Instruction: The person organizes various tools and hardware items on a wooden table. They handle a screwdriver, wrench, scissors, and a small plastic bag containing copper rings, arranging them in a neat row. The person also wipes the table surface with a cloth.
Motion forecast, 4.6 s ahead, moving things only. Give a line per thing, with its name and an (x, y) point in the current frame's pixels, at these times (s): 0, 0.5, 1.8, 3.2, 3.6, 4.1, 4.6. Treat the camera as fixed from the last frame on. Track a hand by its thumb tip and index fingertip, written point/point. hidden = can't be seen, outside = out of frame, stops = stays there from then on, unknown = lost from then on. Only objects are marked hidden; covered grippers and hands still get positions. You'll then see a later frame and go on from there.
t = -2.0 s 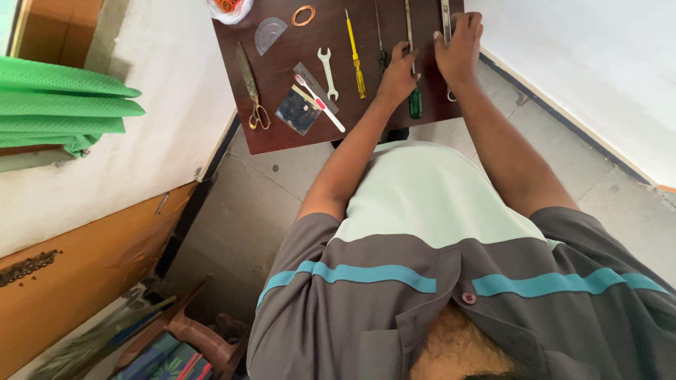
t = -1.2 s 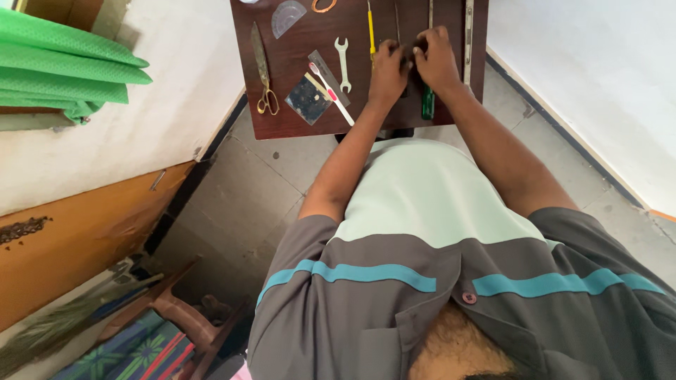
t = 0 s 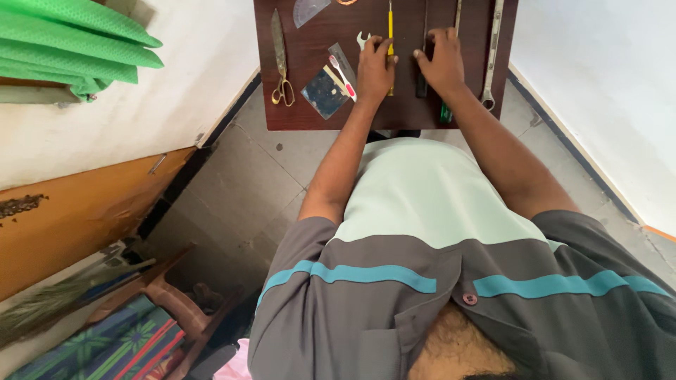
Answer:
white and red toothbrush: (348, 87) (348, 87) (367, 68) outside outside outside outside
small silver open-end wrench: (363, 45) (383, 49) stops
left hand: (394, 60)/(390, 37) (364, 48)/(358, 30) (361, 46)/(357, 31) outside outside outside outside
right hand: (417, 55)/(430, 36) (391, 42)/(396, 25) (364, 56)/(371, 60) outside outside outside outside

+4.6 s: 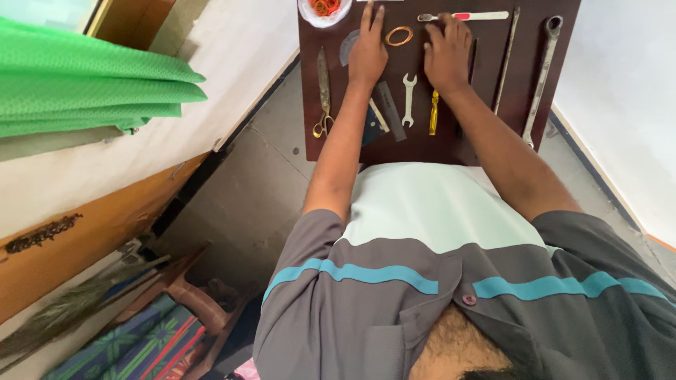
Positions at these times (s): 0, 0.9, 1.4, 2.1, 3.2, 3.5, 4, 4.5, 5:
dark blue square plate with cream edge: (371, 125) (371, 133) (372, 139) (393, 106) (376, 118) (366, 128) (342, 122) (347, 114) (372, 84)
small transparent ruler: (391, 111) (391, 111) (391, 111) (391, 111) (391, 111) (391, 111) (383, 100) (391, 100) (380, 104)
left hand: (376, 43)/(381, 8) (383, 142)/(372, 109) (376, 118)/(378, 110) (372, 104)/(371, 96) (372, 114)/(375, 106) (364, 110)/(365, 105) (338, 112)/(332, 107) (339, 110)/(331, 97) (357, 90)/(361, 72)
right hand: (429, 49)/(430, 30) (399, 123)/(391, 108) (384, 130)/(384, 113) (436, 89)/(424, 79) (403, 96)/(398, 86) (386, 101)/(381, 93) (383, 111)/(392, 100) (387, 101)/(392, 96) (385, 112)/(375, 97)

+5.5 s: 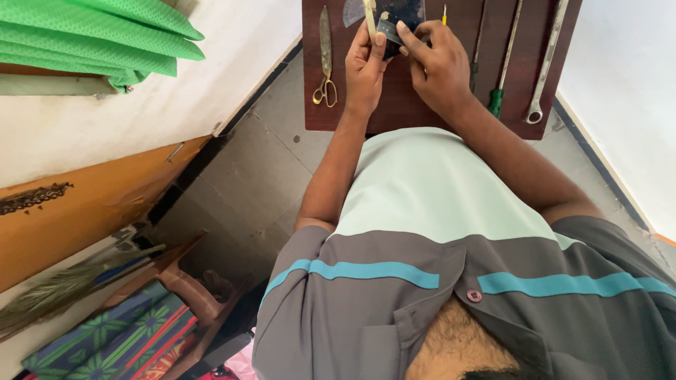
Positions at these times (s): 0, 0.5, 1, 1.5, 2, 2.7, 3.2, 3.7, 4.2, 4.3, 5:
dark blue square plate with cream edge: (397, 23) (398, 25) (397, 24) (395, 21) (394, 27) (396, 27) (391, 22) (372, 55) (374, 35) (383, 38) (420, 50)
small transparent ruler: (401, 36) (401, 36) (401, 32) (398, 33) (402, 31) (408, 27) (415, 25) (443, 37) (433, 31) (427, 38) (415, 19)
left hand: (379, 37)/(386, 13) (378, 37)/(383, 11) (378, 36)/(381, 12) (380, 35)/(379, 12) (379, 35)/(377, 13) (374, 34)/(376, 13) (368, 29)/(372, 10) (347, 43)/(349, 44) (354, 43)/(351, 30) (361, 43)/(359, 31) (386, 61)/(391, 63)
right hand: (409, 50)/(398, 26) (410, 53)/(397, 25) (407, 50)/(398, 23) (411, 55)/(398, 30) (411, 48)/(398, 21) (412, 40)/(412, 28) (416, 29)/(419, 31) (444, 20)/(435, 25) (442, 34)/(425, 33) (433, 31)/(420, 40) (421, 48)/(420, 48)

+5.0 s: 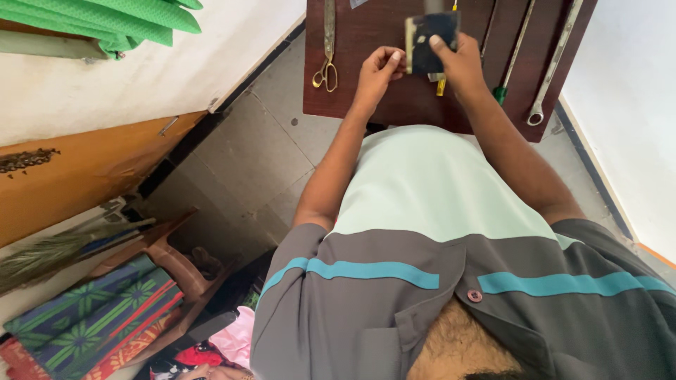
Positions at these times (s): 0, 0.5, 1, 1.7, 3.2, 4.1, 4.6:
dark blue square plate with cream edge: (432, 43) (475, 38) (475, 46) (471, 46) (438, 52) (442, 47) (420, 64)
small transparent ruler: (434, 11) (466, 65) (471, 66) (469, 71) (434, 30) (440, 18) (403, 45)
small silver open-end wrench: (430, 56) (430, 56) (426, 49) (413, 69) (446, 86) stops
left hand: (396, 52)/(401, 54) (419, 47)/(413, 47) (427, 42)/(413, 38) (413, 62)/(402, 60) (400, 42)/(400, 36) (400, 26)/outside (386, 46)/(404, 51)
right hand: (434, 41)/(432, 41) (475, 32)/(490, 16) (475, 42)/(479, 35) (469, 41)/(470, 37) (440, 47)/(440, 45) (448, 41)/(447, 38) (429, 55)/(425, 54)

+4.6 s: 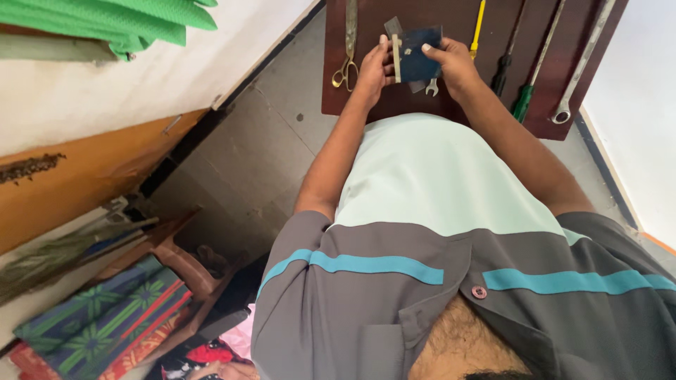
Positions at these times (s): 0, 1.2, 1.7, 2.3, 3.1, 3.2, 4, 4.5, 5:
dark blue square plate with cream edge: (417, 55) (403, 76) (434, 55) stops
small transparent ruler: (399, 36) (376, 67) (402, 45) (408, 33) outside outside (408, 15) (407, 13) outside
small silver open-end wrench: (434, 81) (434, 81) (440, 72) (443, 60) (479, 60) stops
left hand: (382, 37)/(401, 43) (373, 57)/(378, 49) (397, 49)/(401, 48) (403, 38)/(406, 36) (424, 12)/(424, 9) (417, 19)/(415, 13) (390, 33)/outside (385, 33)/(376, 1) (413, 19)/outside
right hand: (426, 45)/(422, 45) (413, 70)/(422, 82) (435, 61)/(443, 47) (435, 67)/(443, 40) (437, 16)/(441, 13) (438, 12)/(443, 10) (403, 21)/(396, 20) (401, 22)/(393, 21) outside

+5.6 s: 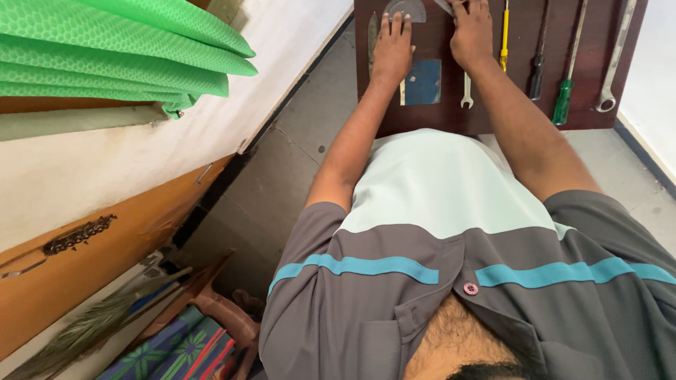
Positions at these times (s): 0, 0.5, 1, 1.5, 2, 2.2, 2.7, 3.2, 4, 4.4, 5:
small transparent ruler: (452, 11) (448, 25) (447, 32) (485, 21) (488, 35) (467, 50) (461, 69) (469, 74) (481, 64) (468, 60) (472, 41)
small silver open-end wrench: (467, 85) (467, 85) (467, 85) (467, 85) (467, 85) (467, 85) (467, 85) (467, 85) (467, 85) (464, 56) (457, 39)
left hand: (412, 47)/(405, 15) (410, 48)/(402, 15) (410, 48)/(403, 16) (431, 56)/(435, 23) (438, 74)/(445, 40) (431, 91)/(441, 54) (431, 97)/(441, 62) (427, 89)/(438, 54) (447, 89)/(445, 66) (456, 92)/(453, 75) (453, 55)/(455, 41)
right hand: (460, 22)/outside (461, 38)/(453, 13) (462, 39)/(453, 20) (477, 29)/(494, 11) (482, 46)/(495, 29) (470, 73)/(477, 50) (462, 86)/(468, 65) (468, 82)/(469, 70) (483, 79)/(477, 72) (475, 74)/(472, 74) (483, 53)/(473, 50)

